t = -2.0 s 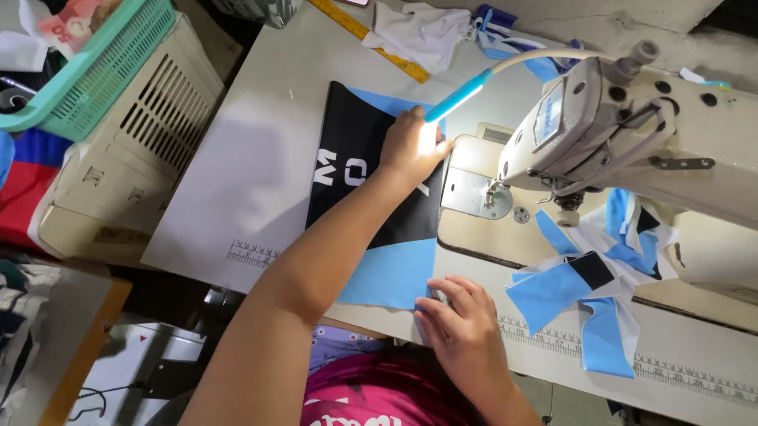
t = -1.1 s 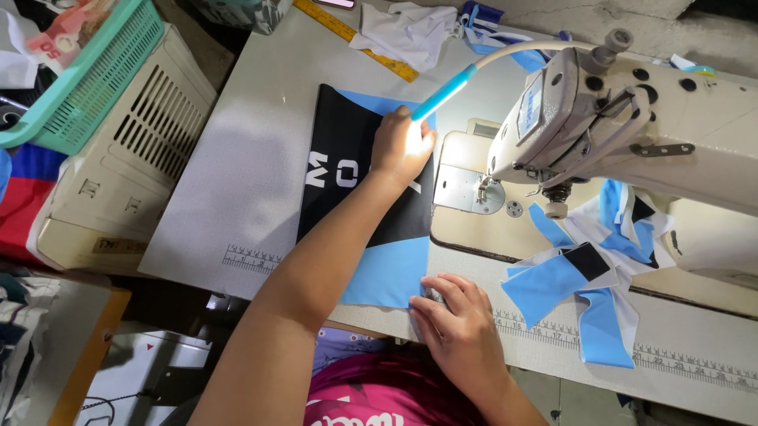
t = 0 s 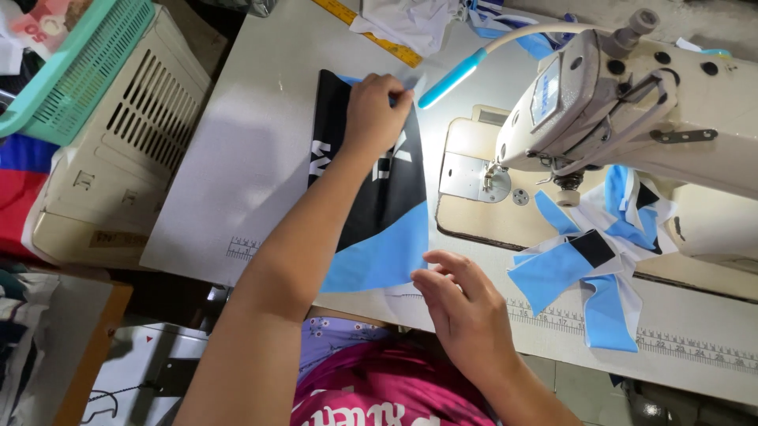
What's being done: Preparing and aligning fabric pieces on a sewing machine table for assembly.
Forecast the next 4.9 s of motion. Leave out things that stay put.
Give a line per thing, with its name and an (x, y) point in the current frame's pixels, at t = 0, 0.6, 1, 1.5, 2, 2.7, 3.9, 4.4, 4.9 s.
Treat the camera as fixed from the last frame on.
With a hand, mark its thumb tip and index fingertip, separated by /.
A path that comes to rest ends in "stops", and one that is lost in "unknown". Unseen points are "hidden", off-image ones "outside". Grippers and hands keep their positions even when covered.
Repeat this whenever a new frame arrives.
black and blue printed fabric panel with white back: (373, 189) (318, 178) (319, 184) (318, 186) (318, 187) (306, 202) stops
white rectangular fabric piece: hidden hidden hidden hidden hidden (415, 11) (345, 194) (352, 199) (350, 222)
left hand: (408, 93)/(405, 101) (221, 49)/(224, 54) (189, 73)/(191, 87) (250, 126)/(244, 88) (297, 168)/(295, 112) (420, 14)/(416, 18) (349, 127)/(357, 114) (281, 189)/(267, 146) (317, 165)/(317, 158)
right hand: (423, 281)/(418, 276) (239, 277)/(229, 269) (187, 273)/(177, 258) (370, 280)/(363, 254) (465, 264)/(461, 242) (515, 257)/(501, 242) (380, 230)/(386, 175) (378, 288)/(376, 250) (375, 188)/(367, 179)

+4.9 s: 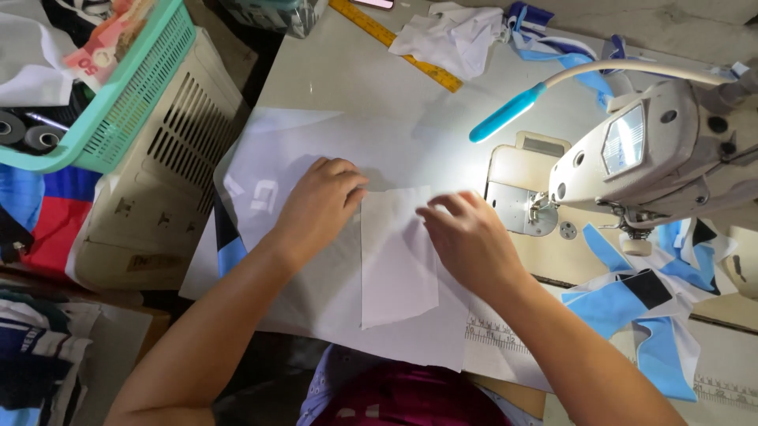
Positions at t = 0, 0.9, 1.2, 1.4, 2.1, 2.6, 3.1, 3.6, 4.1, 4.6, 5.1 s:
white rectangular fabric piece: (398, 254) (399, 250) (379, 215) (374, 208) (372, 211) (368, 206) (370, 205) (369, 204) (384, 179) (375, 173) (381, 172)
left hand: (363, 194)/(363, 186) (360, 273)/(328, 212) (361, 275)/(323, 210) (360, 277)/(334, 220) (385, 345)/(381, 273) (380, 346)/(387, 288) (380, 342)/(388, 286) (382, 344)/(388, 286) (380, 344)/(388, 286) (380, 344)/(387, 287) (366, 309)/(365, 252)
right hand: (427, 221)/(419, 212) (372, 186)/(372, 186) (377, 150)/(377, 150) (375, 140)/(374, 144) (403, 162)/(399, 161) (401, 149)/(399, 149) (401, 155)/(400, 152) (401, 152)/(400, 151) (409, 122)/(405, 124) (384, 146)/(384, 146) (393, 221)/(393, 221)

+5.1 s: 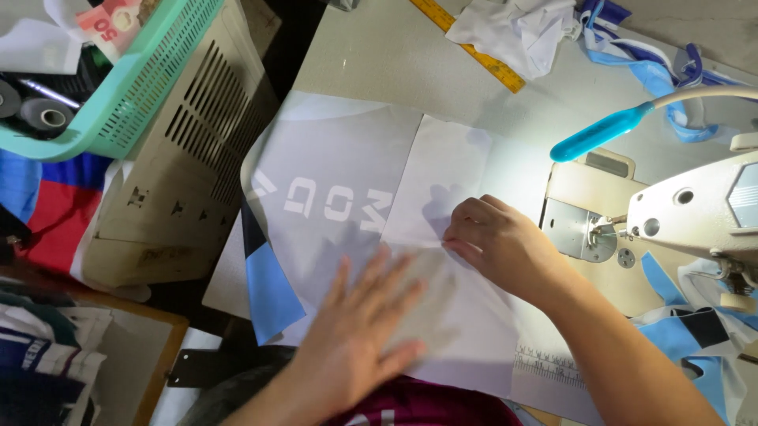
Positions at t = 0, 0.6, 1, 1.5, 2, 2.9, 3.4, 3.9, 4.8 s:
white rectangular fabric piece: (436, 183) (437, 191) (437, 190) (437, 188) (438, 185) (435, 182) (436, 185) (452, 187) (452, 187)
white rectangular fabric piece: hidden hidden hidden hidden hidden hidden hidden (533, 31) (523, 112)
left hand: (423, 346)/(424, 282) (372, 281)/(343, 213) (370, 283)/(341, 214) (369, 284)/(339, 213) (414, 341)/(421, 271) (436, 396)/(461, 321) (439, 398)/(463, 319) (462, 111)/(451, 124) (644, 64)/(620, 66)
right hand: (449, 243)/(447, 241) (455, 244)/(453, 250) (430, 227)/(435, 164) (428, 231)/(426, 162) (422, 222)/(420, 151) (414, 222)/(410, 149) (418, 229)/(412, 154) (512, 311)/(503, 267) (595, 323)/(592, 284)

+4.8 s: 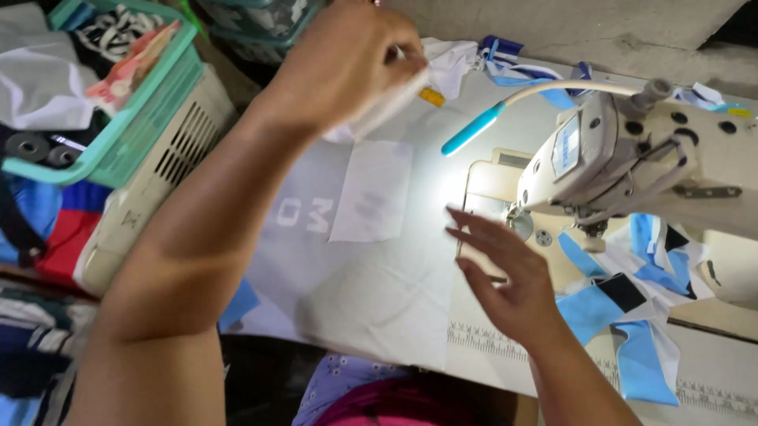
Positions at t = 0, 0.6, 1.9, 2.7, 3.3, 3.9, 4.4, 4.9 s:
white rectangular fabric piece: (381, 109) (419, 258) (356, 274) stops
small white fabric piece: hidden hidden hidden hidden (428, 75) (440, 65) (434, 53) (402, 265)
left hand: (430, 62)/(425, 67) (383, 250)/(386, 242) (324, 310)/(317, 299) (335, 291)/(336, 275) (362, 261)/(360, 232) (457, 82)/(439, 77) (428, 29)/(430, 25) (418, 240)/(427, 240)
right hand: (460, 259)/(451, 228) (462, 264)/(453, 249) (348, 229)/(354, 224) (370, 324)/(375, 314) (382, 323)/(382, 313) (410, 303)/(409, 301) (412, 296)/(411, 289) (420, 273)/(430, 208)

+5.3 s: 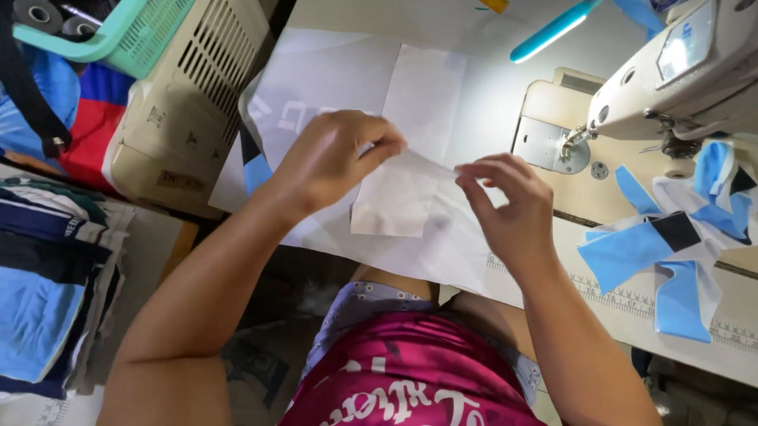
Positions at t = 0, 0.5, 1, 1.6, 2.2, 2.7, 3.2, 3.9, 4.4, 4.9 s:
black and blue printed fabric panel with white back: (349, 148) (349, 148) (349, 148) (349, 148) (370, 156) (361, 126) stops
small white fabric piece: (426, 180) (396, 238) (394, 241) (392, 226) stops
left hand: (397, 149)/(400, 147) (354, 239)/(353, 241) (345, 251)/(351, 253) (354, 190)/(359, 160) (375, 139)/(367, 92) (357, 213)/(362, 207) (358, 229)/(367, 207) outside outside outside
right hand: (453, 177)/(456, 171) (432, 250)/(422, 255) (429, 259)/(419, 260) (437, 211)/(422, 184) (438, 139)/(452, 100) (426, 245)/(417, 218) (422, 251)/(417, 214) (499, 240)/(483, 224) unknown

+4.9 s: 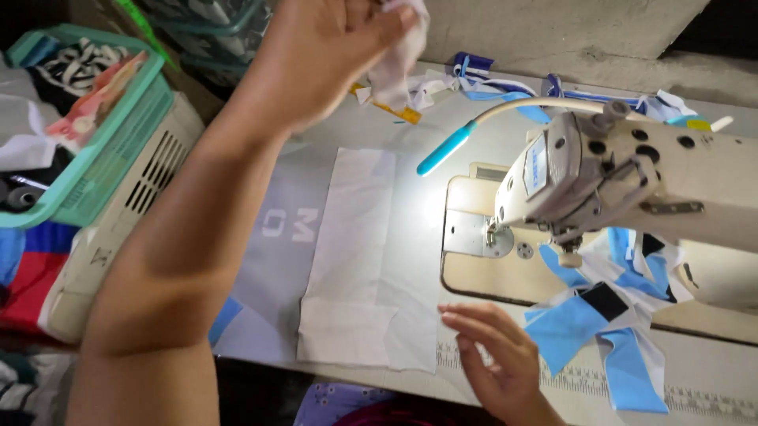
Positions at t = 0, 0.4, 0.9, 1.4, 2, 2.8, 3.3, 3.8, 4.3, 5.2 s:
narrow white fabric strip: (397, 53) (397, 335) (417, 316) (406, 352) (387, 305) (388, 252) (386, 255) (389, 243) stops
small white fabric scrap: hidden hidden hidden hidden hidden hidden hidden hidden (435, 75) (400, 293)
left hand: (410, 9)/outside (404, 324)/(396, 317) (352, 325)/(355, 312) (421, 373)/(426, 316) (395, 264)/(388, 259) (402, 199)/(397, 189) (396, 200)/(399, 178) (386, 99)/(391, 90) (432, 72)/(431, 65) (386, 289)/(382, 286)
right hand: (462, 337)/(443, 320) (424, 341)/(422, 312) (482, 309)/(474, 307) (425, 356)/(415, 345) (392, 348)/(401, 298) (388, 312)/(377, 291) (388, 320)/(390, 293) (410, 327)/(405, 310) (418, 329)/(406, 319) (418, 313)/(417, 313)

